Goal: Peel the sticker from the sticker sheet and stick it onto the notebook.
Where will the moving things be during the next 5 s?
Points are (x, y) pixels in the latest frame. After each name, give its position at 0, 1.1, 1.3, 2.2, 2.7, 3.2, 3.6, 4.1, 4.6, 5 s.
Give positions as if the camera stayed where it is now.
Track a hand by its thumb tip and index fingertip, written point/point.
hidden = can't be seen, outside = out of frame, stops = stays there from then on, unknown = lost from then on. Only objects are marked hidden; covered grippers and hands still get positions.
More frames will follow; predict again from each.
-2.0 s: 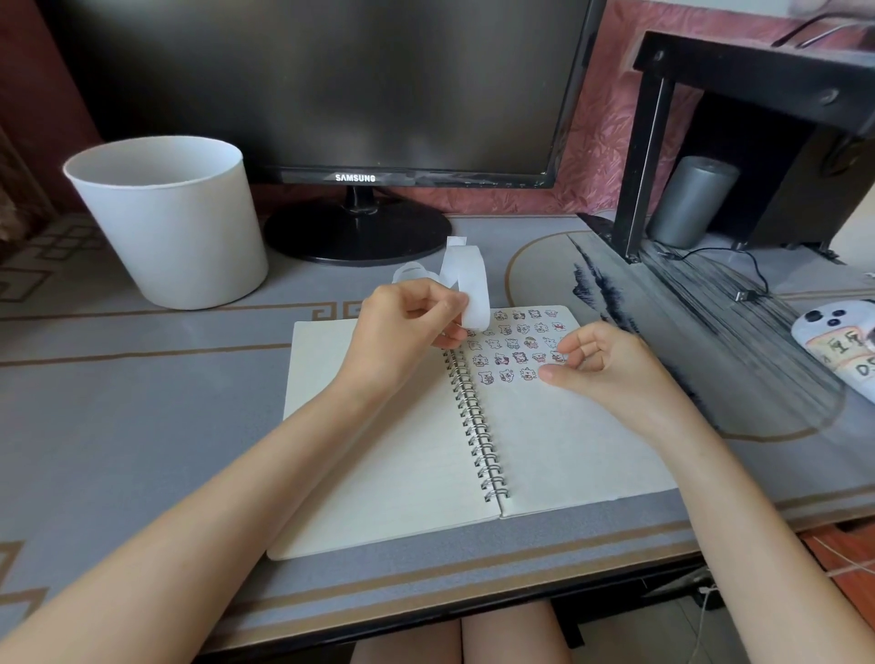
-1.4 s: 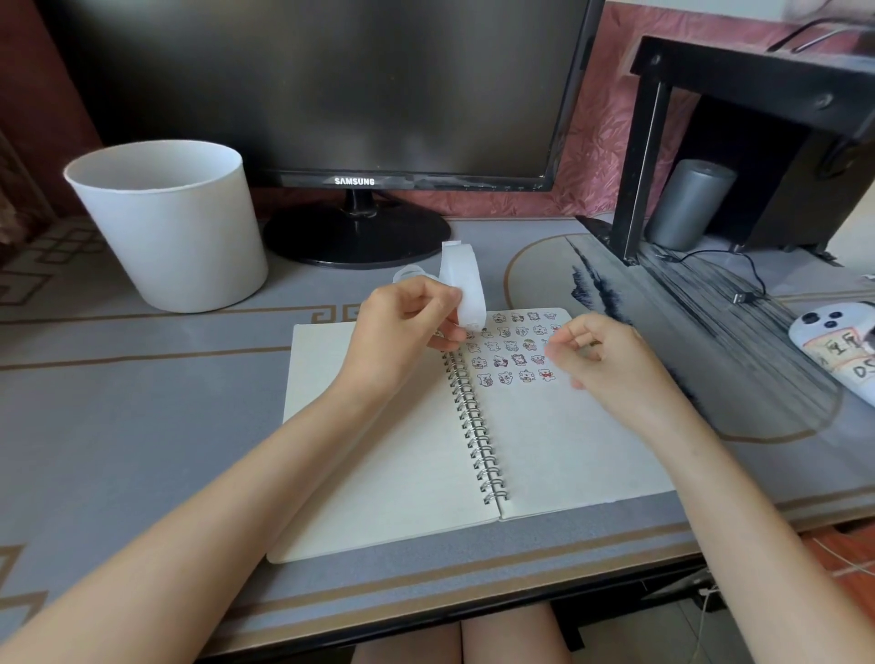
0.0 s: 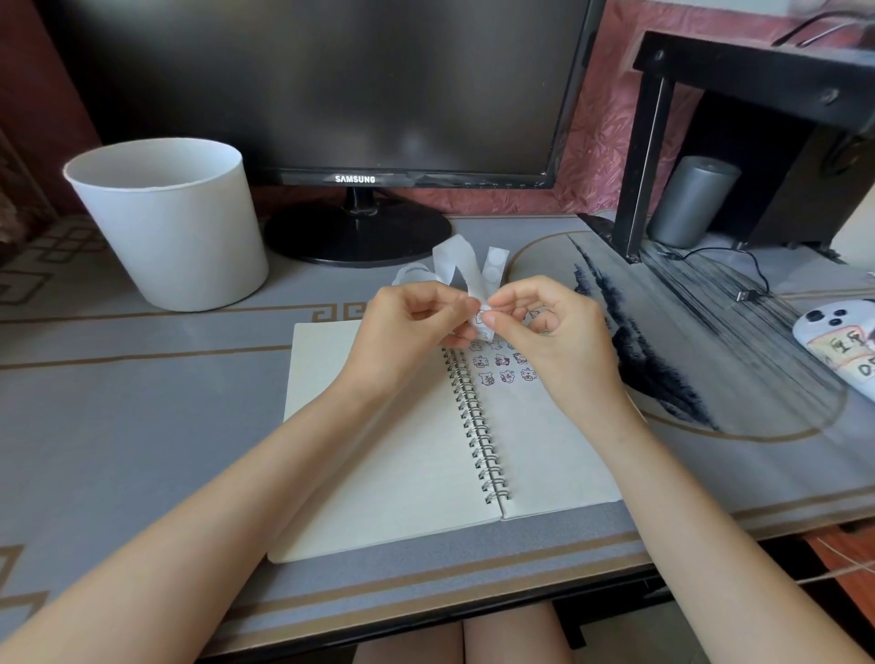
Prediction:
small round cartoon sticker: (483, 319) (524, 334) (555, 350) (570, 370) stops
right hand: (483, 315)/(487, 304) (521, 332)/(528, 328) (555, 342)/(555, 344) (564, 367)/(570, 364) (562, 368)/(569, 365) (557, 366)/(566, 361) (562, 367)/(575, 353) (560, 357)/(570, 348) (567, 370)/(572, 352) (560, 374)/(567, 351)

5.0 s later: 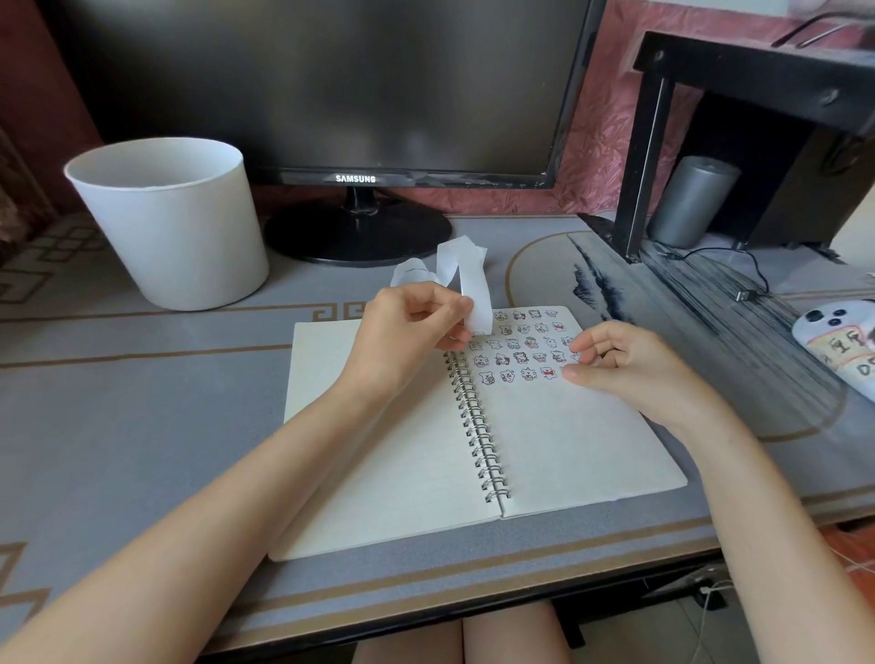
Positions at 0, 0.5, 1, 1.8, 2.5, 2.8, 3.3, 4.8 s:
small round cartoon sticker: hidden hidden (475, 323) (481, 320) (479, 324) (519, 322) (589, 363) (586, 368)
left hand: (463, 301)/(471, 320) (461, 295)/(467, 317) (453, 285)/(460, 309) (473, 302)/(477, 315) (472, 304)/(473, 323) (465, 301)/(465, 317) stops
right hand: (560, 373)/(567, 351) (508, 316)/(515, 297) (483, 324)/(491, 313) (490, 318)/(486, 308) (484, 328)/(489, 325) (520, 320)/(526, 317) (587, 354)/(589, 357) (578, 361)/(585, 361)

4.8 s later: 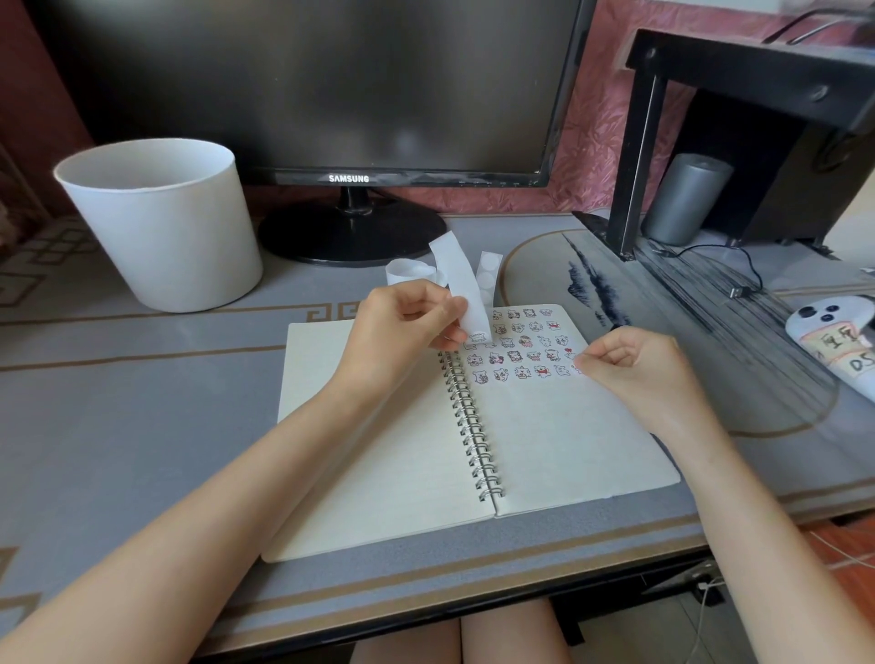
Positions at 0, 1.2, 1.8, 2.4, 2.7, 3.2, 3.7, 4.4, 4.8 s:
small round cartoon sticker: (477, 338) (477, 335) (478, 334) (477, 325) (479, 316) (480, 321) (481, 325) (486, 336) (489, 382)
left hand: (458, 301)/(460, 318) (459, 300)/(461, 318) (459, 299)/(462, 317) (453, 283)/(459, 305) (468, 306)/(472, 318) (467, 310)/(473, 316) (467, 310)/(478, 320) (455, 303)/(462, 319) (454, 303)/(464, 320)
right hand: (573, 359)/(580, 359) (575, 349)/(585, 346) (588, 325)/(585, 327) (480, 318)/(490, 304) (485, 309)/(490, 300) (482, 314)/(483, 304) (480, 319)/(486, 311) (489, 334)/(496, 332) (485, 373)/(487, 374)

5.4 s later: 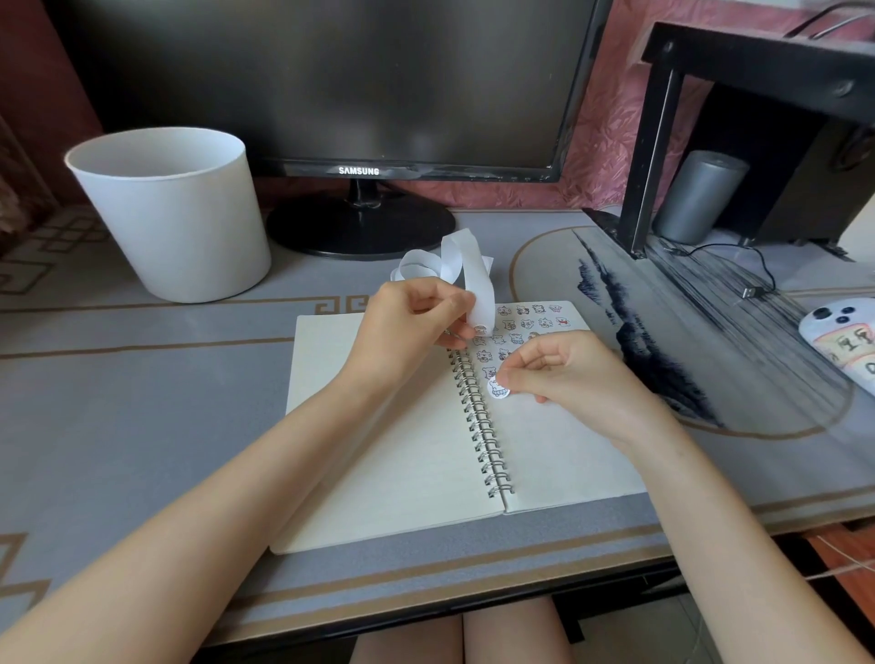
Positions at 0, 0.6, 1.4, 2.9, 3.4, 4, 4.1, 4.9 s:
small round cartoon sticker: hidden hidden hidden (481, 325) (492, 316) (489, 321) (490, 321) (507, 330)
left hand: (464, 297)/(473, 317) (465, 297)/(473, 315) (466, 297)/(473, 315) (465, 285)/(472, 309) (477, 304)/(484, 314) (479, 307)/(489, 315) (480, 308)/(490, 316) (465, 295)/(469, 317)
right hand: (493, 376)/(496, 375) (491, 380)/(496, 377) (492, 362)/(505, 358) (489, 321)/(494, 302) (498, 310)/(497, 300) (492, 316)/(499, 308) (492, 318)/(498, 310) (508, 326)/(515, 324)

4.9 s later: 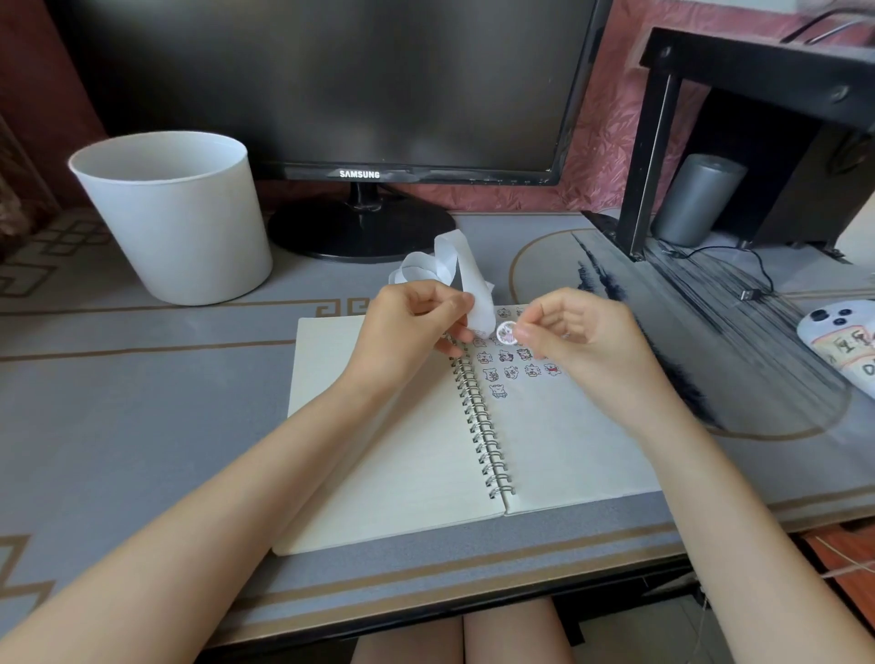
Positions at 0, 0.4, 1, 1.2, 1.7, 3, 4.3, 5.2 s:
small round cartoon sticker: (507, 333) (522, 382) (521, 388) stops
left hand: (465, 298)/(470, 319) (467, 299)/(474, 319) (467, 299)/(473, 319) (467, 299)/(474, 319) (468, 299)/(475, 319) (465, 297)/(473, 318) (477, 301)/(484, 311) (479, 305)/(488, 318)
right hand: (509, 328)/(516, 326) (515, 372)/(521, 370) (511, 378)/(520, 375) (511, 380)/(521, 375) (510, 380)/(522, 377) (520, 386)/(527, 366) (497, 309)/(502, 297) (495, 316)/(498, 310)

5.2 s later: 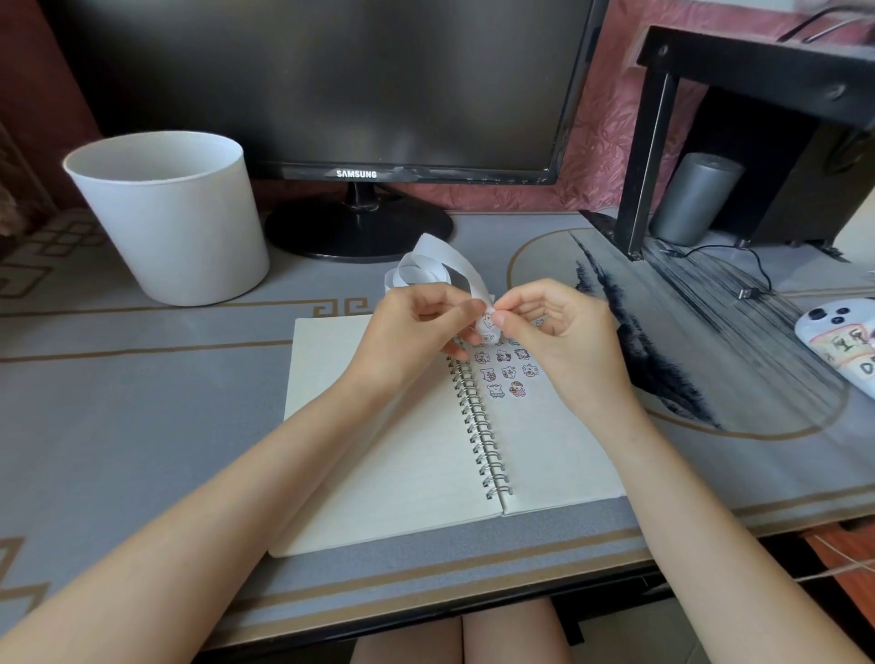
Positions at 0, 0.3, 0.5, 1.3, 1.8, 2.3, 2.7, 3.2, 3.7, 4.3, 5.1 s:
small round cartoon sticker: (487, 322) (487, 323) (487, 325) (543, 380) (539, 384) stops
right hand: (492, 316)/(495, 309) (494, 317)/(493, 315) (495, 321)/(494, 321) (537, 365)/(542, 368) (532, 371)/(538, 371) (531, 373)/(540, 373) (528, 376)/(538, 375) (538, 378)/(547, 368) (532, 368)/(544, 364) (541, 361)/(545, 351) (501, 313)/(503, 302)

